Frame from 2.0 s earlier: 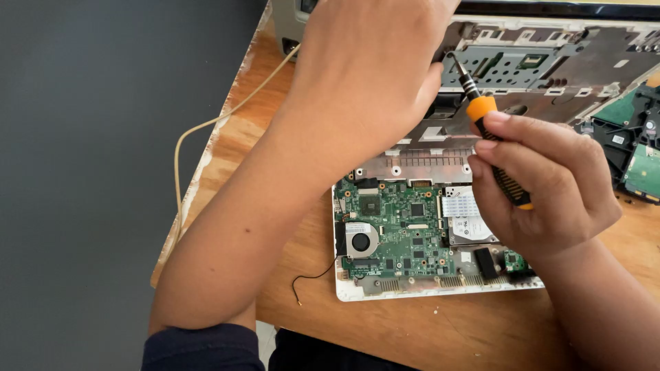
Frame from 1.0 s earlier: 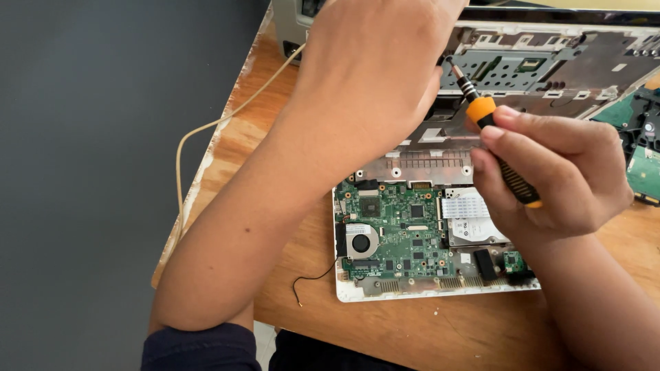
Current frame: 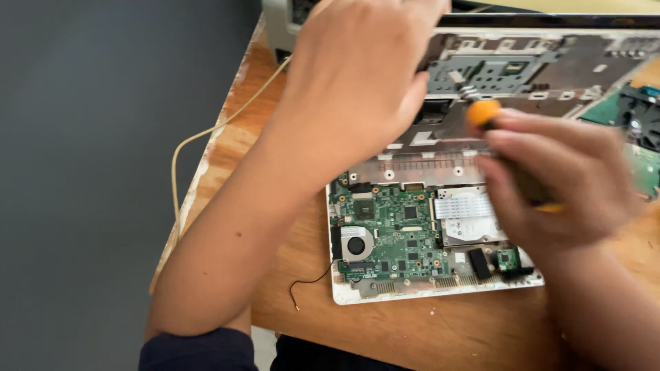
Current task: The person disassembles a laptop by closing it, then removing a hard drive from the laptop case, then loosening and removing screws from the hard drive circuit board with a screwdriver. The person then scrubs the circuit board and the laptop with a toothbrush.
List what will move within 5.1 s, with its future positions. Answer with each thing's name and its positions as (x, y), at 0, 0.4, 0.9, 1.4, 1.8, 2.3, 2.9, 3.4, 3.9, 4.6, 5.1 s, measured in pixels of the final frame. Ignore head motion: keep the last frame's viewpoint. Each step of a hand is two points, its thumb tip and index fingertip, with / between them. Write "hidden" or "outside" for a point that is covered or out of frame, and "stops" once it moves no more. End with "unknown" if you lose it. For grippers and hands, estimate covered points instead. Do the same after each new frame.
orange and black screwdriver: (503, 142) outside outside (636, 121) (621, 129) (593, 136) (634, 120) (617, 149) (593, 145) (556, 153) (585, 140)
white ASUS laptop: (433, 199) (448, 200) (459, 200) (473, 192) (479, 187) (480, 189) (474, 189) (473, 187) (465, 189) (469, 191) (473, 189)
left hand: (428, 72)/(439, 8) (432, 81)/(446, 13) (544, 80)/(548, 23) (547, 61)/(560, 20) (555, 59)/(573, 17) (556, 59)/(580, 15) (553, 57)/(568, 19) (543, 84)/(553, 28) (518, 83)/(539, 30) (519, 83)/(562, 10) (514, 91)/(546, 19)
right hand: (495, 148)/(514, 135) outside (657, 148)/outside (623, 123)/(653, 111) (601, 128)/(635, 123) (575, 132)/(602, 130) (621, 115)/(633, 112) (595, 139)/(617, 134) (580, 139)/(594, 131) (548, 146)/(556, 154) (578, 131)/(591, 134)

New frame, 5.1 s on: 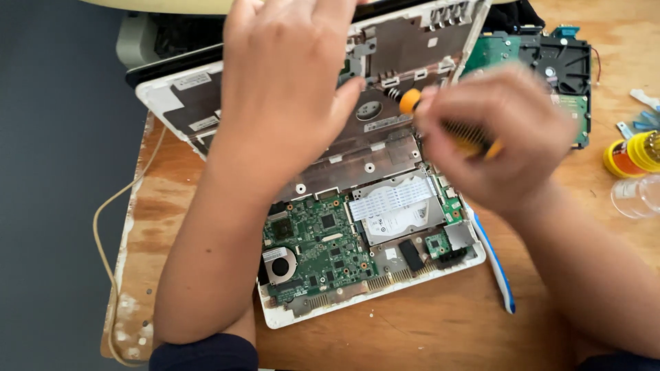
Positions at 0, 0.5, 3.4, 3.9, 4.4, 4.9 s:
orange and black screwdriver: (438, 116) (591, 36) (508, 250) (491, 262) (460, 280) (433, 296)
white ASUS laptop: (346, 194) (347, 193) hidden hidden hidden (340, 207)
left hand: (361, 80)/(348, 4) (366, 66)/outside unknown
right hand: (432, 107)/(439, 110) (571, 30)/(568, 32) (478, 252)/(481, 228) (466, 267)/(467, 236) (429, 296)/(403, 260) (435, 299)/(405, 258)

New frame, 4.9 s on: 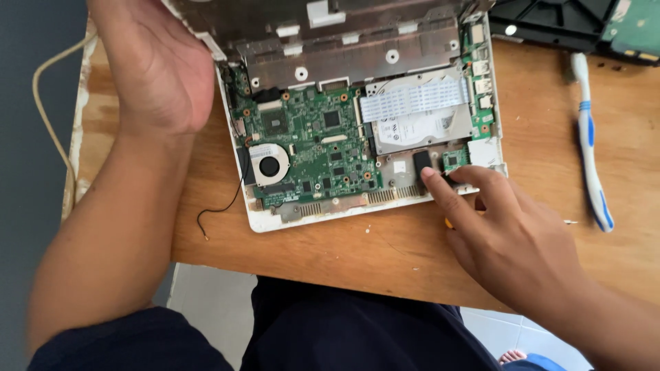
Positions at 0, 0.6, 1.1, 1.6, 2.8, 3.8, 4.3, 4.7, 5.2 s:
orange and black screwdriver: (454, 222) (515, 211) outside hidden outside outside (572, 99) (496, 256) (459, 265)
white ASUS laptop: (358, 105) (354, 106) (350, 111) (344, 110) (341, 114) (339, 111) (337, 143) (354, 162) (349, 162)
left hand: outside outside outside outside outside (181, 32)/outside (193, 83)/(166, 43) (192, 161)/(200, 148) (278, 331)/(266, 219)
right hand: (453, 226)/(429, 176) (490, 200)/(478, 148) (611, 34)/(621, 2) outside outside outside (549, 60)/(576, 38) (480, 202)/(468, 187) (453, 239)/(438, 211)

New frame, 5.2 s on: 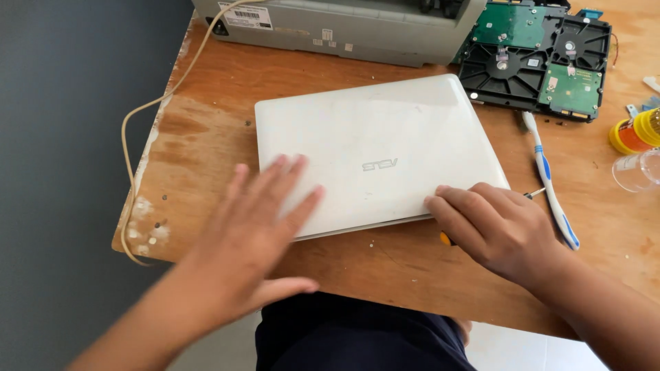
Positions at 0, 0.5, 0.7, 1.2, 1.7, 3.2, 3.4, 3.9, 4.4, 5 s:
orange and black screwdriver: (452, 237) (450, 243) (451, 249) (520, 192) (501, 195) (469, 203) (471, 205) (470, 209) (504, 182) (481, 190)
white ASUS laptop: (373, 157) (369, 157) (372, 156) (370, 154) (346, 141) (264, 101) (265, 95) (243, 73) (244, 80) (244, 80)
left hand: (315, 285)/(320, 184) (326, 245)/(344, 202) (316, 231)/(342, 202) (315, 226)/(342, 199) (275, 198)/(297, 177) (352, 193)/(366, 168) (349, 182)/(353, 169) (332, 166)/(345, 138) (440, 176)/(461, 125) (539, 87)/(587, 34)
right hand: (447, 222)/(434, 194) (454, 232)/(427, 200) (454, 236)/(426, 205) (468, 194)/(497, 135) (455, 199)/(463, 150) (436, 207)/(437, 170) (438, 207)/(437, 170) (444, 213)/(442, 179) (494, 185)/(483, 139) (486, 195)/(475, 164)

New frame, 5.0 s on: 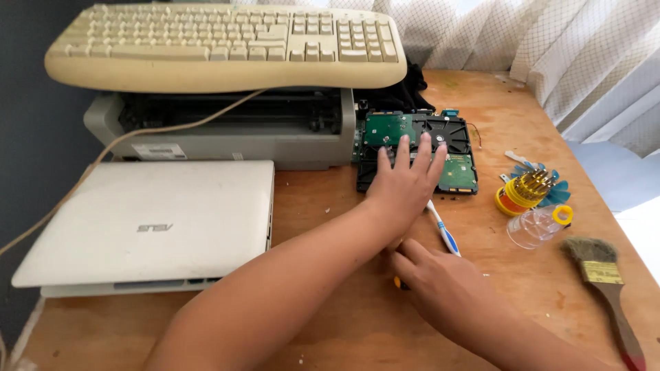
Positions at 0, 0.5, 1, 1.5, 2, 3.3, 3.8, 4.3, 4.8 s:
orange and black screwdriver: (402, 282) (439, 258) (497, 213) (471, 228) (449, 243) (436, 257) (421, 268) (415, 271) (490, 236)
black hard drive with dark green circuit board: (388, 146) (384, 156) (413, 134) (379, 257) (371, 262) (364, 264) (361, 264) (360, 266) (355, 257)
left hand: (423, 184)/(440, 146) (407, 183)/(412, 149) (401, 159)/(405, 128) (376, 338)/(397, 323) (352, 333)/(377, 319) (340, 330)/(362, 312) (335, 332)/(346, 314) (328, 332)/(338, 313) (361, 316)/(373, 269)
right hand: (408, 286)/(392, 259) (421, 261)/(408, 226) (463, 199)/(454, 173) (438, 221)/(414, 205) (421, 259)/(401, 226) (407, 265)/(391, 223) (401, 313)/(389, 228) (397, 318)/(387, 233) (479, 210)/(466, 205)

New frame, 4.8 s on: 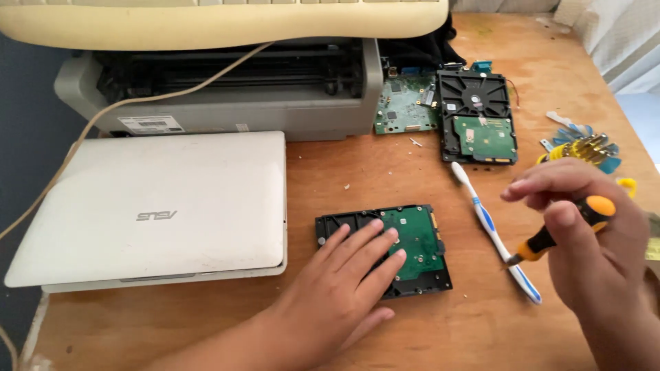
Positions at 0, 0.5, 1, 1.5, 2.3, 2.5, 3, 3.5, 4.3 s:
orange and black screwdriver: (557, 233) (492, 240) (486, 242) (485, 238) (480, 223) (476, 227) (470, 235) (468, 222) (468, 229)
left hand: (389, 316)/(403, 265) (425, 303)/(425, 239) stops
right hand: (547, 201)/(522, 192) (463, 241)/(467, 207) (458, 245)/(459, 205) (454, 245)/(470, 191) (467, 233)/(484, 189) (472, 242)/(473, 192) (474, 248)/(476, 205) (473, 234)/(490, 202) (479, 237)/(493, 216)

